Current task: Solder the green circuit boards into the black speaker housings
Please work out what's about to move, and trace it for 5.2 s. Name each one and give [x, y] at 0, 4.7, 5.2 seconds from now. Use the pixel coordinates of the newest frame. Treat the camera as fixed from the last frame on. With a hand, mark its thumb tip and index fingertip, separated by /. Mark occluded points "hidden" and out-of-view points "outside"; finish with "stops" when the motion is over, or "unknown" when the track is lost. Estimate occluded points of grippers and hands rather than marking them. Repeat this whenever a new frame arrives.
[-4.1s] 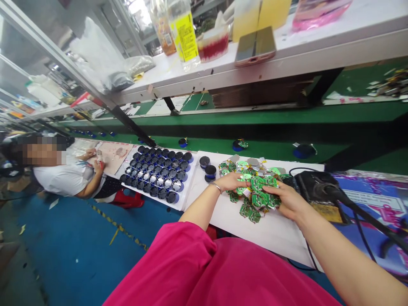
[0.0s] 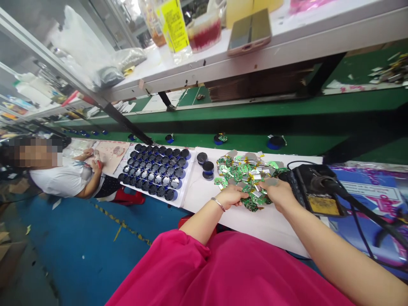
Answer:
pile of green circuit boards: [250, 183] [235, 173] [235, 173]
left hand: [250, 194]/[249, 197] outside outside

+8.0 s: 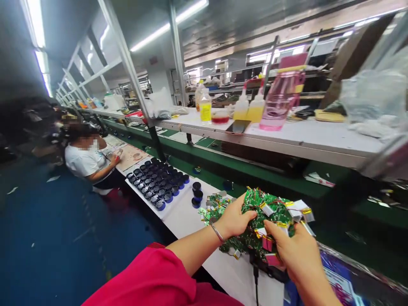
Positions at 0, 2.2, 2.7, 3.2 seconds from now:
bunch of green circuit boards with batteries: [271, 223] [236, 229] [232, 229] [236, 234]
left hand: [257, 213]/[259, 194] [218, 201]/[218, 201] [228, 211]/[228, 211] [228, 213]/[230, 212]

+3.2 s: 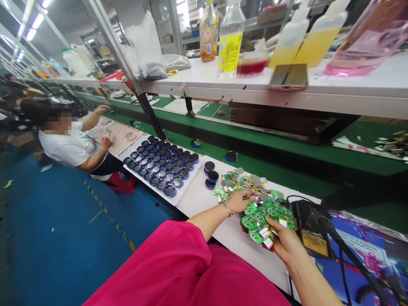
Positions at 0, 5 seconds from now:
bunch of green circuit boards with batteries: [266, 219] [256, 209]

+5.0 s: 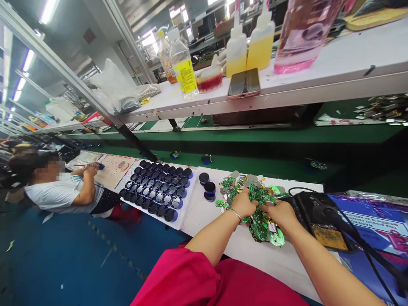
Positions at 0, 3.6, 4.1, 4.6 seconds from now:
left hand: [259, 199]/[250, 195] [262, 197]/[260, 195] [253, 188]/[249, 184] [262, 201]/[253, 201]

